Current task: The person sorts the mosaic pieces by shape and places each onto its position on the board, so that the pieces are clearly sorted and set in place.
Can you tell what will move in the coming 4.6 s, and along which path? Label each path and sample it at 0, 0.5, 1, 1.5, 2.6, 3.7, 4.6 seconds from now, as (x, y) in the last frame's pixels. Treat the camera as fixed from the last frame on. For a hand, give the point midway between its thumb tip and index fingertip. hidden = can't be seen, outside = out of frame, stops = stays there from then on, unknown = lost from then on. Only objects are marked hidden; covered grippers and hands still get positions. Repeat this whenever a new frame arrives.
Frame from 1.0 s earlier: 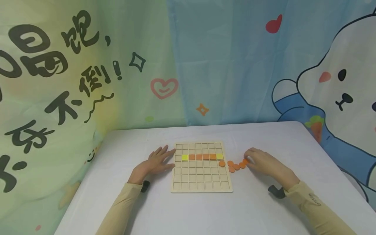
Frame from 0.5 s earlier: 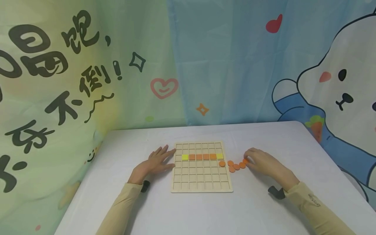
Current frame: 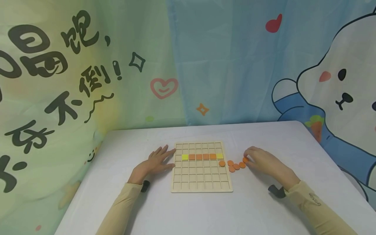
orange round mosaic piece: (245, 160) (242, 160) (237, 160) (231, 161) (221, 162) (215, 163) (214, 163)
right hand: (247, 160) (245, 160) (240, 160) (234, 160) (224, 163) (218, 162) (221, 161)

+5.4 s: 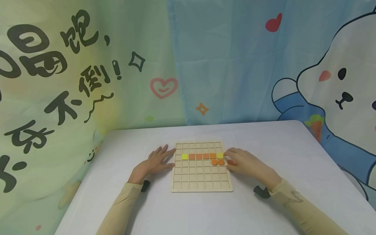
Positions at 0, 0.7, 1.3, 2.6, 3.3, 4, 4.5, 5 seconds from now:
orange round mosaic piece: hidden (242, 165) (241, 164) (238, 161) (232, 161) (224, 162) (219, 162) (214, 162)
right hand: (228, 160) (242, 161) (245, 164) (241, 160) (235, 160) (226, 162) (222, 162) (218, 162)

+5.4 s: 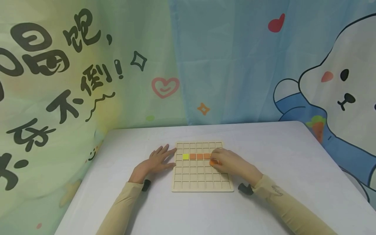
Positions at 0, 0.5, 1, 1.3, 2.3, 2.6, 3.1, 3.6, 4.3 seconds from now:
right hand: (216, 162) (213, 162) (211, 162) (212, 162) (212, 162) (212, 162) (217, 161) (226, 162) (236, 163)

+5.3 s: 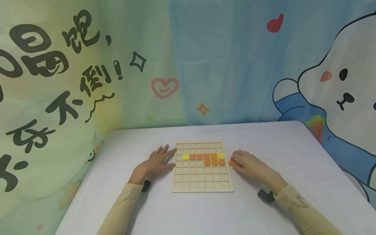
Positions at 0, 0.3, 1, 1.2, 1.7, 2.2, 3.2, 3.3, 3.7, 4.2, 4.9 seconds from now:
orange round mosaic piece: (233, 163) (232, 164) (233, 163) (232, 162) (228, 162) (226, 162) (220, 162) (220, 162) (215, 162) (211, 162) (206, 163)
right hand: (235, 162) (235, 163) (235, 162) (234, 162) (232, 161) (229, 162) (223, 163) (223, 163) (220, 162) (216, 162) (210, 162)

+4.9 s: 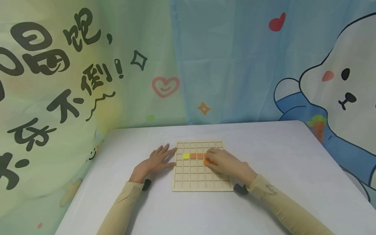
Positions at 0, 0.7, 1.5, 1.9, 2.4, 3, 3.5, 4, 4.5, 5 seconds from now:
right hand: (211, 162) (209, 163) (206, 162) (205, 162) (204, 162) (213, 161) (227, 159) (237, 163) stops

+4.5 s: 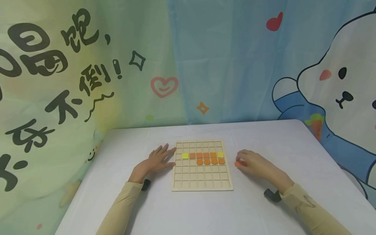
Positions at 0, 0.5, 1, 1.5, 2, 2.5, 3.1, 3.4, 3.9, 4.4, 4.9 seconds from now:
orange round mosaic piece: (238, 164) (237, 162) (236, 160) (231, 160) (226, 159) (220, 159) (212, 159) (208, 160) (201, 160) (195, 162) (193, 161)
right hand: (239, 163) (239, 161) (238, 159) (233, 159) (228, 160) (223, 159) (215, 159) (211, 160) (205, 162) (197, 160) (196, 161)

